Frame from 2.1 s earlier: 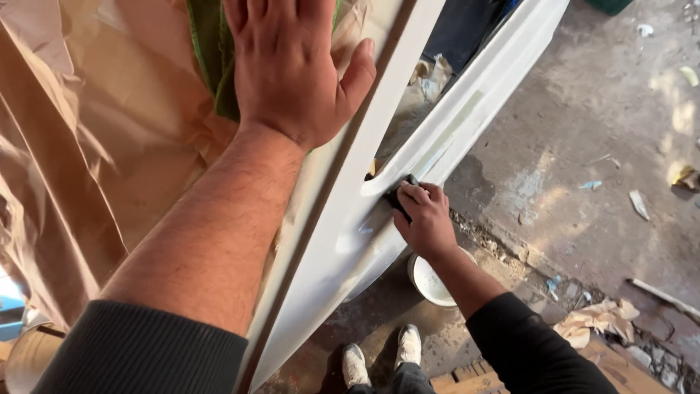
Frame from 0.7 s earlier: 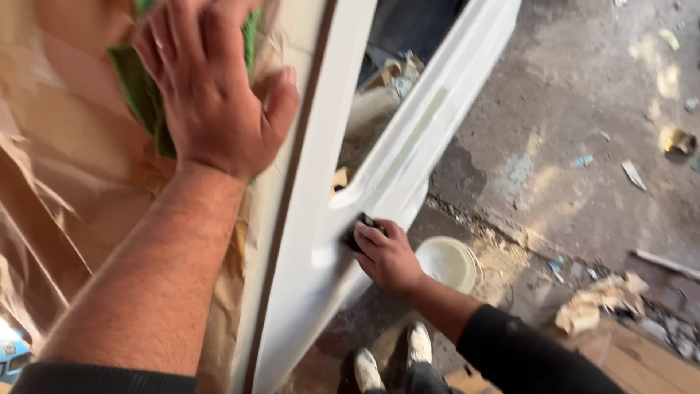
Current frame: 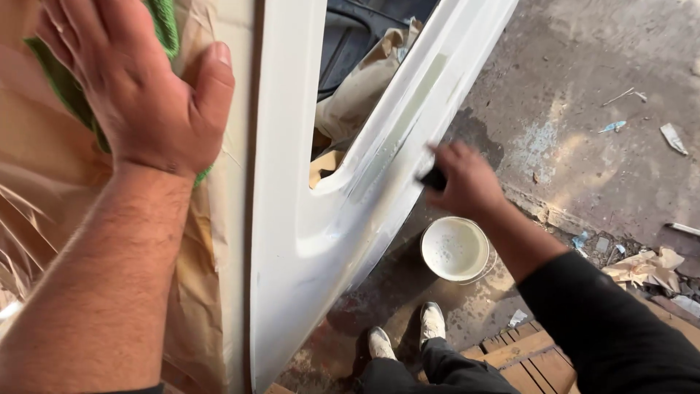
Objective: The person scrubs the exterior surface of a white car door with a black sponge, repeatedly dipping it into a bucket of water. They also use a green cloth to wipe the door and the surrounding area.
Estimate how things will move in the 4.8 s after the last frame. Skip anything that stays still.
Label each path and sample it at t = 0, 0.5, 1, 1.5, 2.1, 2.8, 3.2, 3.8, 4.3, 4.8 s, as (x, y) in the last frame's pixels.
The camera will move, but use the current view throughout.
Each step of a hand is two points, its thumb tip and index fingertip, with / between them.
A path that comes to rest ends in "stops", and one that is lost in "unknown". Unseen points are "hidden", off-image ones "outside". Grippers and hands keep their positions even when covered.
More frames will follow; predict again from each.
black sanding sponge: (435, 177) (399, 229) (386, 249) (375, 264) (376, 255) (353, 203) (357, 193) (348, 208) (358, 189) (357, 192)
green microfiber cloth: (109, 66) (144, 49) (144, 52) (144, 49) (129, 56) (83, 82) (56, 97) (37, 106) (51, 125) (94, 126)
left hand: (217, 67)/outside (225, 70)/outside (236, 62)/outside (234, 59)/outside (232, 57)/outside unknown
right hand: (429, 182)/(433, 138) (395, 238)/(366, 186) (381, 255)/(352, 211) (380, 283)/(343, 223) (381, 271)/(347, 214) (367, 211)/(351, 196) (361, 215)/(347, 204) (348, 229)/(346, 204) (350, 174)/(394, 173) (351, 182)/(386, 167)

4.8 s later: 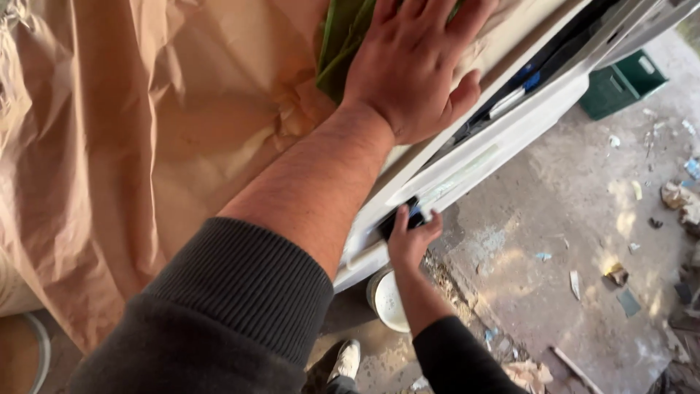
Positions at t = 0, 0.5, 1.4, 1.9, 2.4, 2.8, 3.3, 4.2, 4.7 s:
black sanding sponge: (400, 219) (406, 222) (428, 203) (395, 224) (415, 212) (419, 209) (402, 219) (409, 213) (407, 215)
right hand: (403, 208)/(435, 212) (413, 210)/(441, 216) (433, 196)/(460, 203) (410, 209)/(442, 212) (420, 202)/(451, 210) (421, 203)/(452, 208) (407, 211)/(440, 213) (418, 206)/(450, 212) (413, 209)/(447, 213)

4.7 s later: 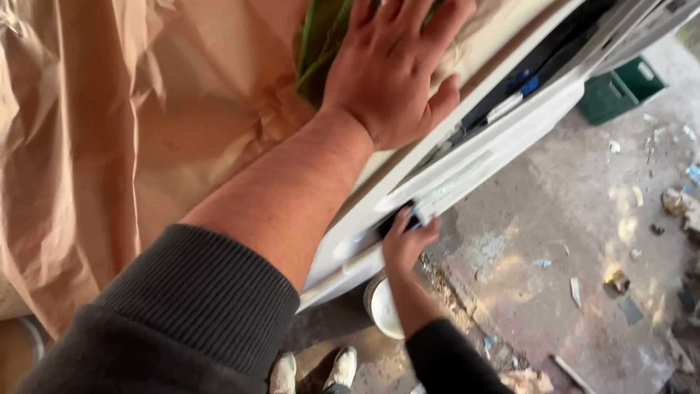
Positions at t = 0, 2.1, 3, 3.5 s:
black sanding sponge: (398, 221) (444, 224) outside outside
green microfiber cloth: (325, 48) hidden (445, 73) (350, 388)
right hand: (404, 215)/(438, 220) (449, 223)/(476, 232) outside outside

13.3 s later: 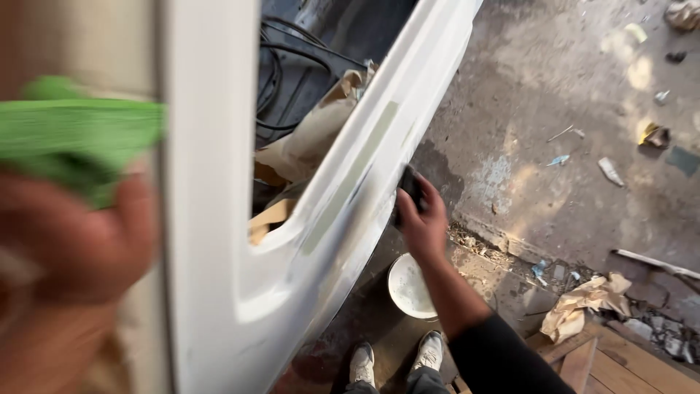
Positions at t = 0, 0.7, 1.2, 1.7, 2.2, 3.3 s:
black sanding sponge: (408, 195) (354, 180) (377, 153) (385, 136) (376, 165) (393, 150)
green microfiber cloth: hidden (65, 165) (71, 166) (82, 168) (91, 187) (110, 190)
right hand: (402, 194)/(418, 176) (353, 170)/(371, 159) (368, 154)/(389, 148) (376, 138)/(396, 131) (361, 160)/(381, 150) (382, 146)/(398, 138)

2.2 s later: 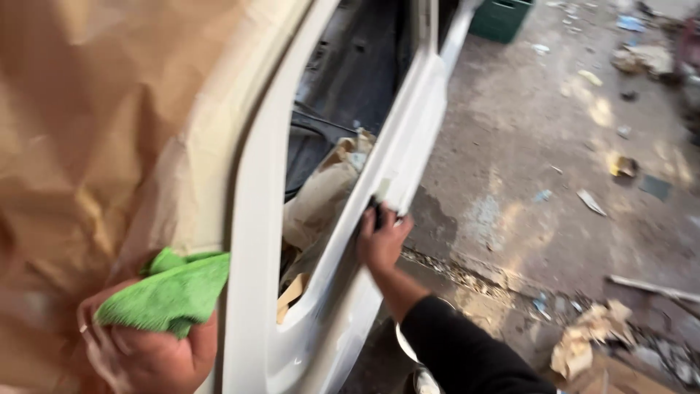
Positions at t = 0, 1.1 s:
black sanding sponge: (380, 214) (393, 199)
left hand: (206, 283)/(144, 277) (217, 289)/(166, 279)
right hand: (366, 212)/(381, 201) (383, 198)/(396, 188)

